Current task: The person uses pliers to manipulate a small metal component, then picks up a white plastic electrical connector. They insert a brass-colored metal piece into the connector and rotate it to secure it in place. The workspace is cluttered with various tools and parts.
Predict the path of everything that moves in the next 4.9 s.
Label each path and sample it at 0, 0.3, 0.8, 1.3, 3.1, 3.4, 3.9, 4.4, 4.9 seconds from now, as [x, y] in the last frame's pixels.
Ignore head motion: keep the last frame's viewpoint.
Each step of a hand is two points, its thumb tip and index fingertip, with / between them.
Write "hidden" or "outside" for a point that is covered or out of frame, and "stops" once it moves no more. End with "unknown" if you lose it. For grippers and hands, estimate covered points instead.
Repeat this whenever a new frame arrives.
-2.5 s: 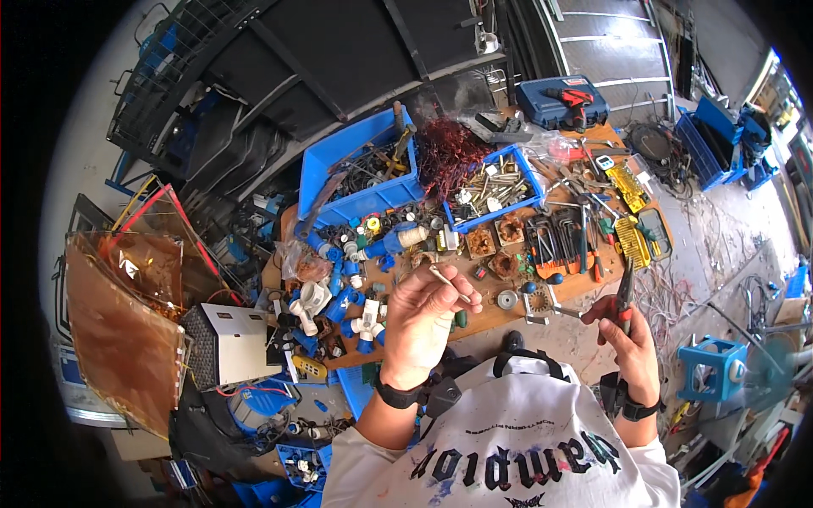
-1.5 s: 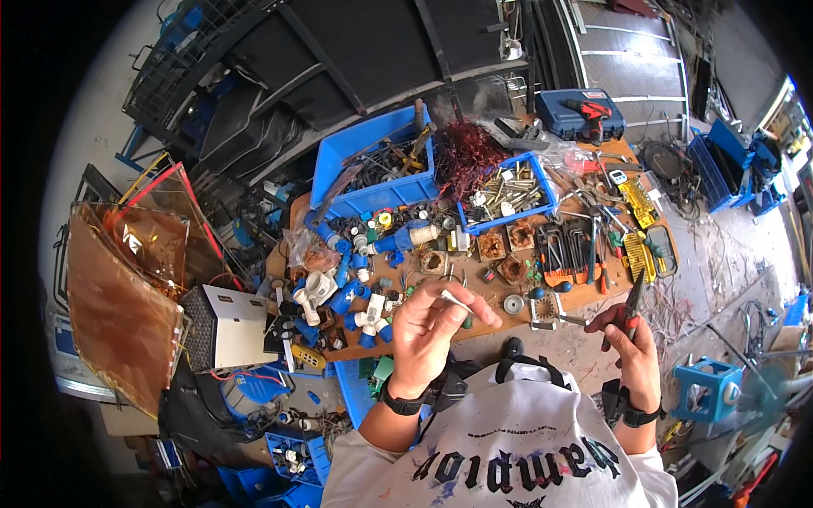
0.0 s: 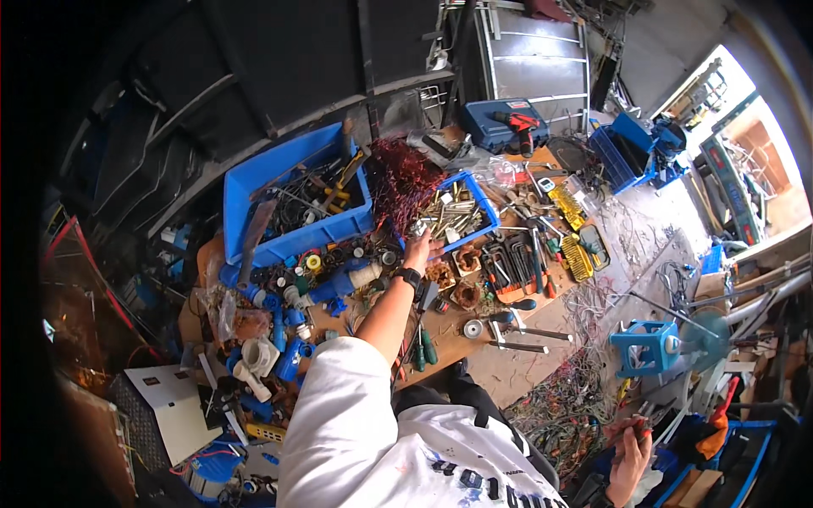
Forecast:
long-nose pliers: [639, 424] [644, 397] [620, 297] [476, 348] [420, 395] [436, 404] [437, 415] [424, 432] [418, 440]
white plug connector with brass pins: hidden hidden hidden hidden [344, 387] [344, 397] [351, 409] [355, 423] [352, 431]
left hand: [429, 228]/[432, 235] [413, 296]/[417, 299] [342, 444]/[345, 441] [334, 434]/[336, 435] [315, 388]/[351, 371] [311, 397]/[349, 386] [310, 415]/[355, 395] [337, 440]/[350, 397] [335, 448]/[349, 408]
right hand: [633, 427]/[632, 421] [642, 399]/[638, 394] [618, 303]/[600, 283] [470, 362]/[459, 346] [421, 423]/[400, 395] [430, 431]/[409, 409] [431, 442]/[410, 426] [426, 462]/[407, 445] [416, 464]/[416, 457]

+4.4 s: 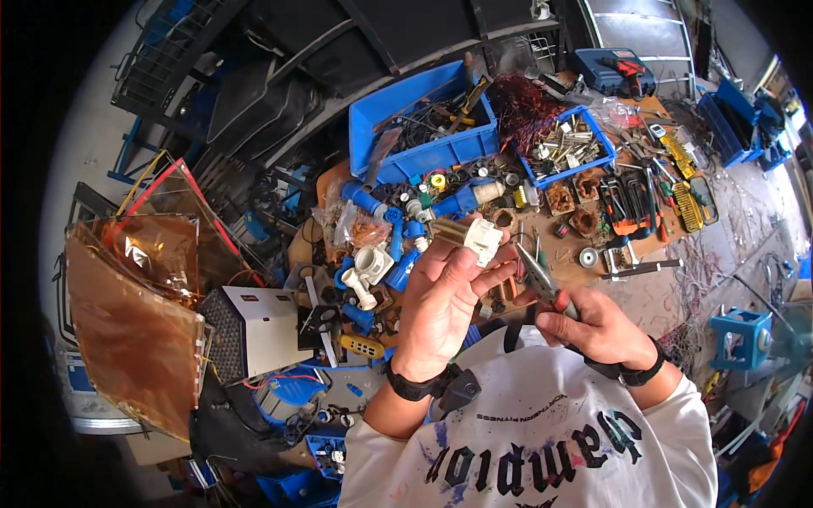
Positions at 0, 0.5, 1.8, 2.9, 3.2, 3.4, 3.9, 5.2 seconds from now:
long-nose pliers: [545, 286] [537, 296] [547, 294] [519, 314] [519, 326] [515, 336] [519, 327] [505, 308]
white plug connector with brass pins: [481, 241] [477, 249] [458, 253] [465, 266] [468, 273] [464, 284] [466, 273] [442, 238]
left hand: [460, 252]/[480, 219] [455, 262]/[477, 228] [463, 271]/[450, 230] [472, 282]/[462, 238] [481, 306]/[471, 248] [441, 295]/[487, 263] [470, 302]/[477, 242] [462, 259]/[434, 217]
right hand: [541, 321]/[524, 305] [530, 324]/[529, 322] [542, 328]/[530, 305] [531, 345]/[507, 357] [522, 356]/[519, 365] [518, 371]/[523, 376] [527, 362]/[522, 376] [523, 330]/[473, 337]

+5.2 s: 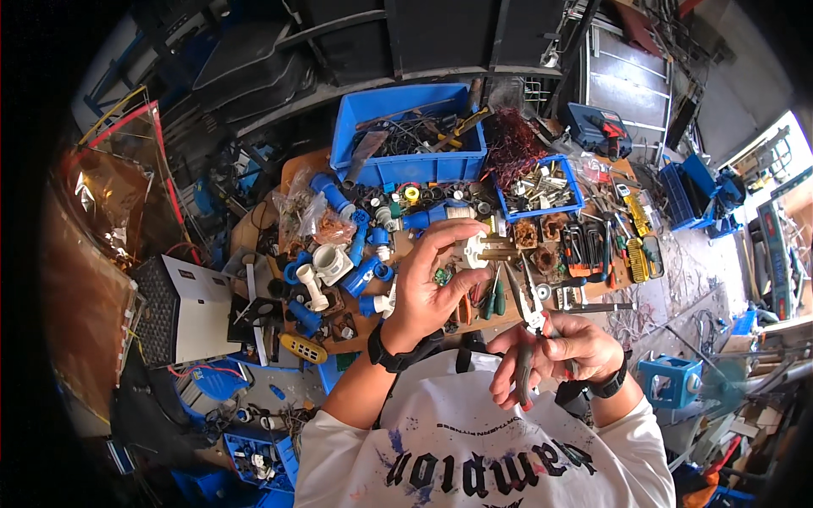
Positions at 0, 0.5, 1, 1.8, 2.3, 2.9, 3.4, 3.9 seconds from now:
long-nose pliers: [533, 323] [532, 323] [532, 343] [524, 352] [531, 359] [539, 368] [540, 365] [531, 331]
white plug connector with brass pins: [475, 250] [487, 266] [502, 288] [497, 289] [492, 294] [500, 316] [500, 313] [429, 251]
left hand: [489, 274]/[474, 229] [483, 286]/[488, 248] [490, 295]/[513, 267] [496, 312]/[503, 266] [498, 314]/[490, 267] [497, 342]/[518, 278] [479, 301]/[518, 289] [406, 248]/[433, 232]
right hand: [554, 342]/[493, 348] [542, 346]/[521, 363] [541, 365]/[529, 382] [529, 370]/[517, 383] [540, 377]/[526, 394] [549, 388]/[535, 399] [548, 386]/[537, 399] [530, 353]/[512, 352]

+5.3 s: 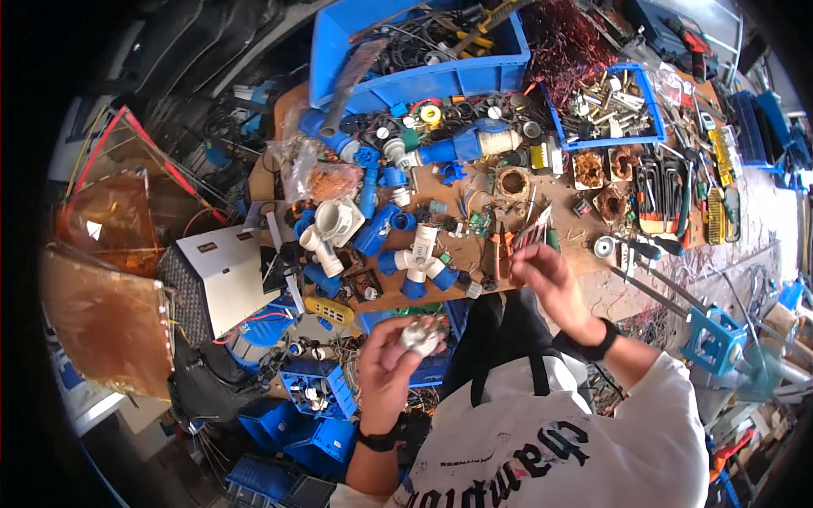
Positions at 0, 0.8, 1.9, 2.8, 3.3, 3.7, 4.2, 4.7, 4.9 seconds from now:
long-nose pliers: [527, 239] [526, 466] hidden hidden hidden hidden hidden hidden hidden
white plug connector with brass pins: [420, 337] [507, 504] outside [752, 473] hidden hidden hidden hidden hidden
left hand: [421, 353]/[411, 320] [466, 505]/[531, 448] outside/[707, 491] unknown
right hand: [515, 269]/[514, 262] outside unknown

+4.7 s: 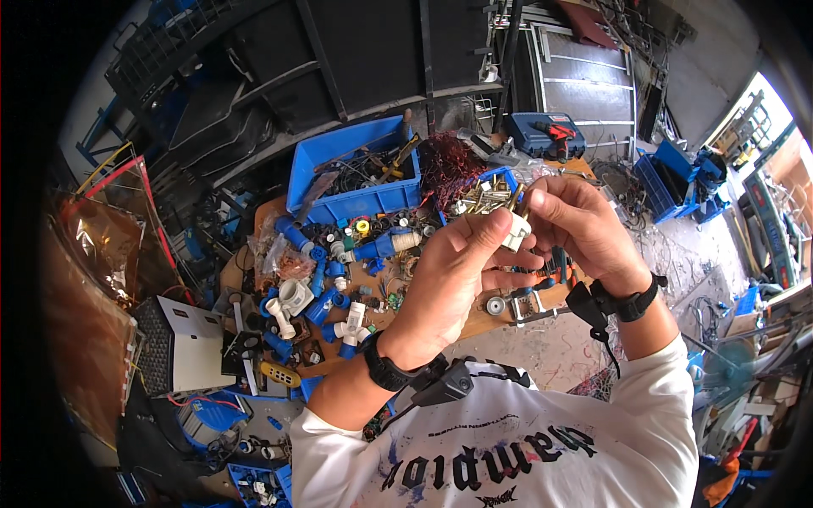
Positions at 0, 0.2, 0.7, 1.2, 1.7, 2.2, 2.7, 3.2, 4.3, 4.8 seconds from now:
white plug connector with brass pins: [513, 231] [511, 233] [511, 238] [520, 236] [524, 239] [527, 243] [506, 234] [488, 278] [383, 319] [372, 326]
left hand: [493, 210]/[526, 228] [492, 211]/[526, 228] [491, 216]/[520, 227] [480, 206]/[534, 236] [487, 211]/[541, 244] [491, 213]/[542, 248] [482, 230]/[505, 226] [503, 309]/[484, 244] [385, 332]/[364, 287] [368, 337]/[355, 293]
right hand: [535, 197]/[527, 212] [535, 197]/[524, 212] [528, 197]/[532, 218] [538, 199]/[529, 219] [551, 205]/[535, 226] [547, 205]/[536, 219] [533, 245]/[526, 241] [506, 286]/[492, 291] [399, 309]/[385, 309] [388, 304]/[375, 297]

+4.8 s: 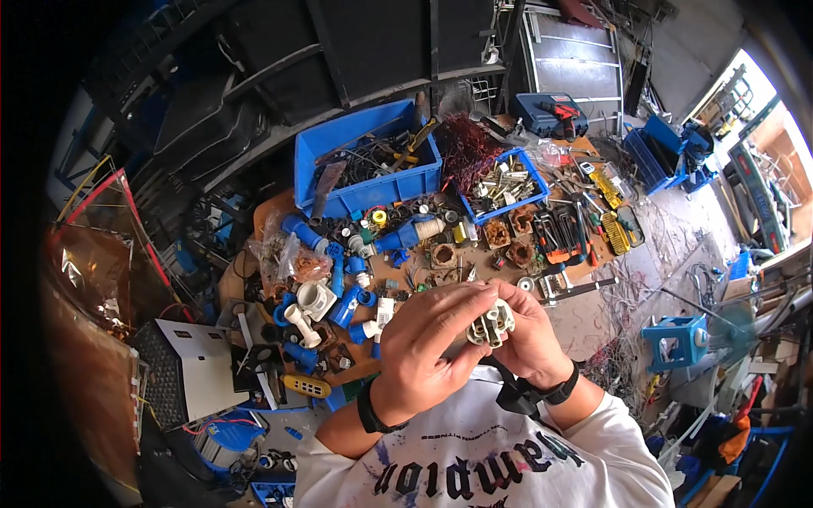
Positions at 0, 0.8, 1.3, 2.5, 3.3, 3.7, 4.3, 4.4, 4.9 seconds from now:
white plug connector with brass pins: [490, 323] [519, 350] [514, 350] [501, 348] [501, 342] [493, 338] [486, 329] [488, 330] [494, 329]
left hand: [486, 336]/[491, 290] [512, 354]/[532, 324] [513, 363]/[524, 324] [517, 368]/[492, 320] [511, 361]/[491, 313] [510, 359]/[479, 308] [505, 350]/[476, 299] stops
right hand: [496, 297]/[475, 291] [521, 311]/[515, 312] [519, 318]/[497, 309] [526, 336]/[482, 327] [529, 324]/[499, 355] [513, 323]/[491, 332] [515, 317]/[485, 343] [521, 320]/[497, 352] [517, 314]/[484, 308]

